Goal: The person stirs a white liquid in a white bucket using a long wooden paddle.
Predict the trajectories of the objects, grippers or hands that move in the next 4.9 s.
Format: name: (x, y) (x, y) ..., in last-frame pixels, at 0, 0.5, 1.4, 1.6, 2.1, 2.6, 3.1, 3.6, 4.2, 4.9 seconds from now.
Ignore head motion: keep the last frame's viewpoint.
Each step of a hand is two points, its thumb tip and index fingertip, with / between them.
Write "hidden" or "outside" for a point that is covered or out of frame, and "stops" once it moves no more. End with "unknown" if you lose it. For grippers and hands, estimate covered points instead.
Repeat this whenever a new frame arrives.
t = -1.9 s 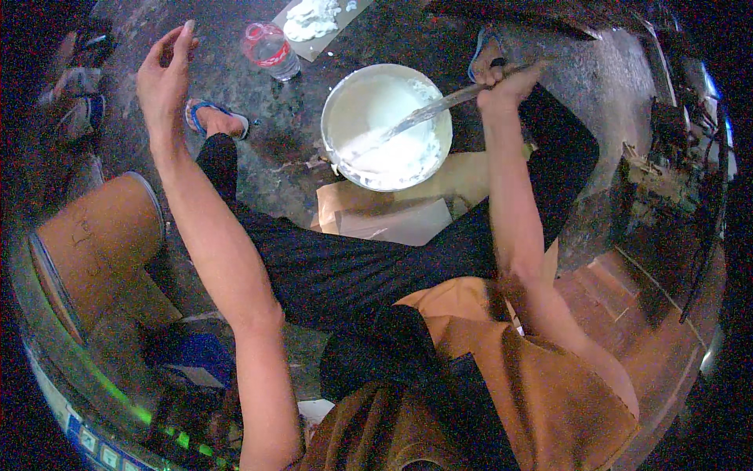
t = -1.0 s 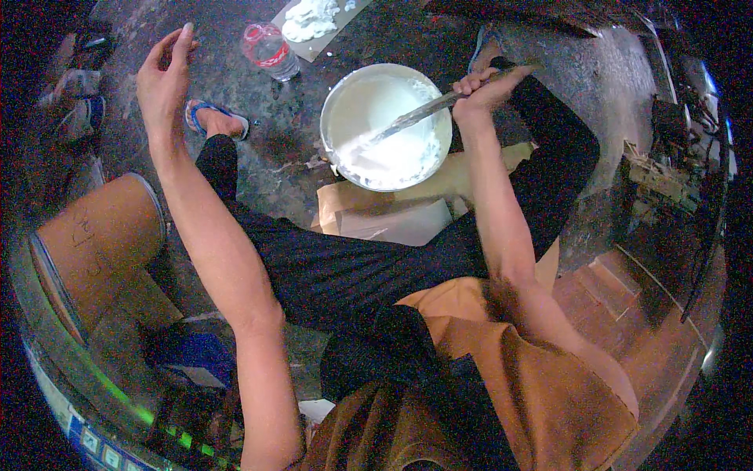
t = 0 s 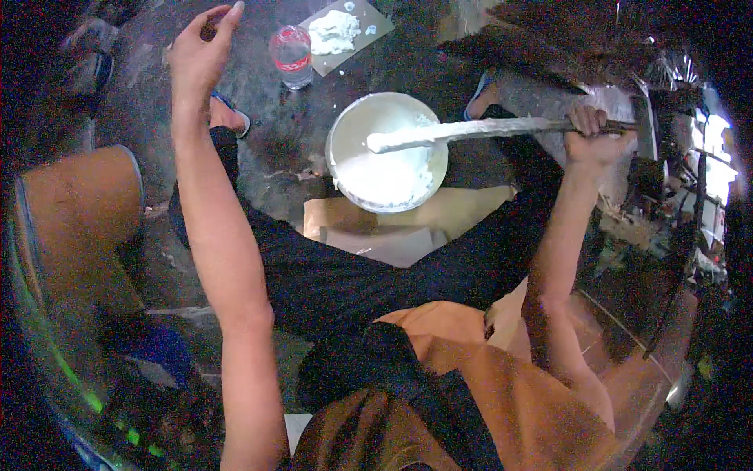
long wooden stirring paddle: (500, 127) (519, 13) outside outside outside (461, 129) (427, 136) (472, 125) (527, 147) (424, 122)
left hand: (241, 3)/(229, 4) (203, 15)/(195, 19) (232, 20)/(226, 20) (230, 18)/(221, 20) (216, 20)/(207, 21) (212, 27)/(223, 52) (207, 16)/(223, 34) (212, 16)/(225, 30) (218, 7)/(233, 30) outside/(231, 24)

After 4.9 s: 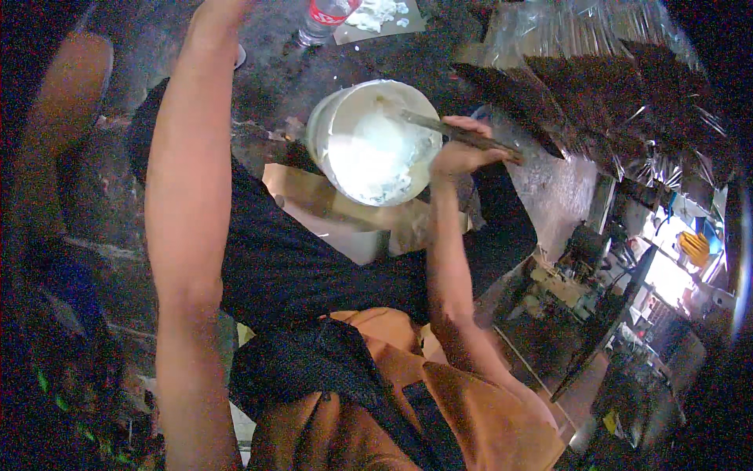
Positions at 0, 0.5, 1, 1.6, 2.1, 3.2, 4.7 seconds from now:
long wooden stirring paddle: (441, 127) (430, 136) (487, 166) (478, 174) (457, 137) (473, 147) (438, 132)
right hand: (520, 166)/(480, 132) (526, 164)/(488, 135) (613, 206)/(582, 182) (591, 203)/(566, 186) (549, 164)/(506, 136) (594, 132)/(552, 124) (517, 143)/(476, 126)

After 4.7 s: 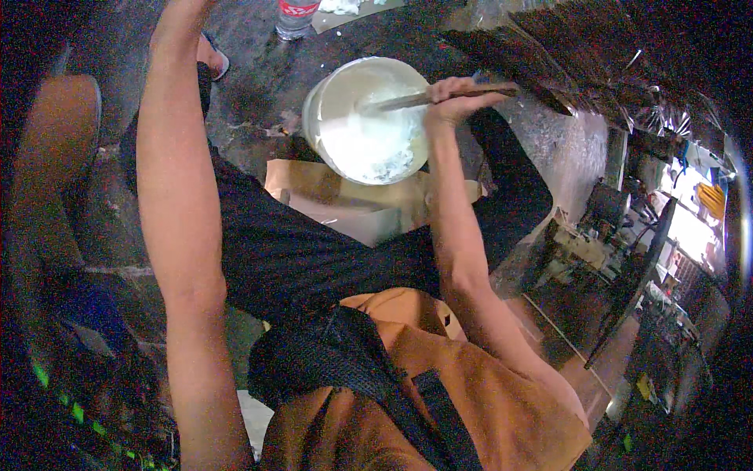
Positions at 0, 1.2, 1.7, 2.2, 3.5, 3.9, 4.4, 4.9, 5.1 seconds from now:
long wooden stirring paddle: (424, 99) (437, 104) (430, 95) (442, 100) (448, 90) (441, 99) (455, 91) (451, 96) (460, 93)
right hand: (509, 98)/(463, 87) (533, 77)/(484, 78) (523, 84)/(474, 78) (536, 73)/(488, 73) (533, 79)/(489, 75) (526, 79)/(483, 78) (532, 95)/(492, 81) (537, 78)/(493, 77) (558, 79)/(513, 77)

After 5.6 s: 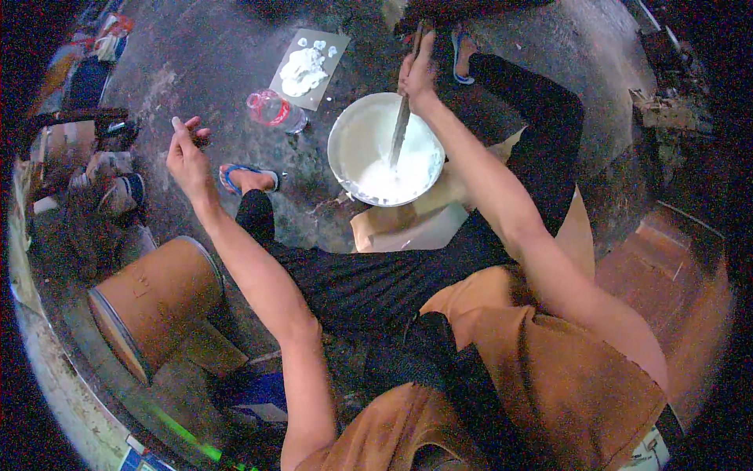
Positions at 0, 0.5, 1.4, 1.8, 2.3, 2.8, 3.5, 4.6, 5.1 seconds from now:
long wooden stirring paddle: (406, 106) (402, 90) (423, 97) (407, 92) (405, 113) (410, 107) (407, 109) (440, 85) (420, 91)
left hand: (178, 116)/(200, 116) (177, 117)/(200, 116) (181, 105)/(204, 108) (179, 115)/(201, 115) (181, 113)/(202, 114) (184, 101)/(206, 102) (180, 113)/(201, 113) (193, 109)/(204, 114) (196, 110)/(205, 113)
right hand: (430, 31)/(413, 66) (434, 13)/(409, 48) (426, 21)/(418, 46) outside/(434, 25) (424, 36)/(405, 69) (426, 45)/(414, 67) (425, 40)/(407, 72) (517, 1)/(486, 25) (472, 26)/(438, 46)

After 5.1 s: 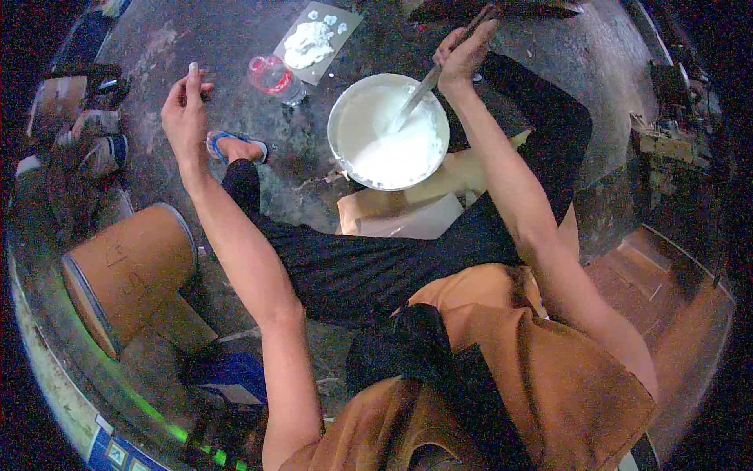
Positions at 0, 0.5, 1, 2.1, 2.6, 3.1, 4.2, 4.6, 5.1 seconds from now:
long wooden stirring paddle: (432, 78) (430, 85) (428, 87) (448, 69) outside outside (269, 5) outside outside
left hand: (195, 65)/(204, 72) (194, 67)/(203, 73) (195, 67)/(204, 74) (192, 67)/(202, 74) (162, 103)/(177, 106) (158, 85)/(175, 89) (166, 83)/(183, 86) (166, 81)/(182, 87) (176, 68)/(186, 78)
right hand: (495, 22)/(456, 36) (486, 22)/(450, 47) (480, 26)/(446, 49) outside/(482, 5) unknown

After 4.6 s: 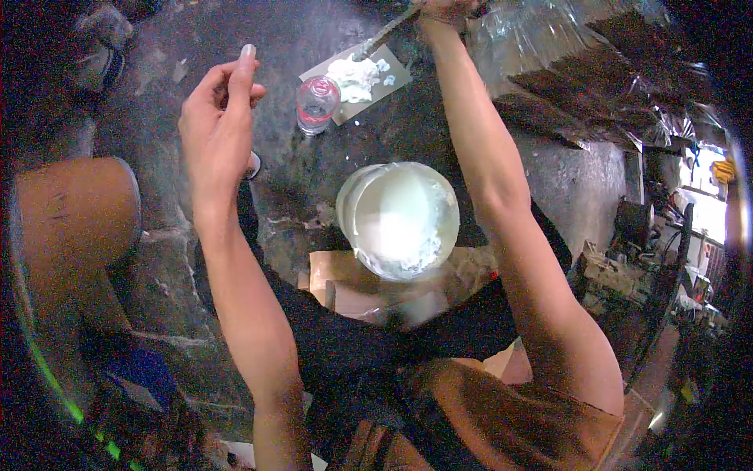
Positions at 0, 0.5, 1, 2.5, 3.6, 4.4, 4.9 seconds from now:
long wooden stirring paddle: (400, 20) (584, 123) (445, 205) (443, 189) (433, 189) (456, 190) (453, 190)
left hand: (245, 57)/(250, 74) (259, 45)/(253, 60) (263, 59)/(255, 65) (271, 60)/(270, 87) (269, 52)/(265, 60) (255, 55)/(253, 62) (253, 55)/(252, 60)

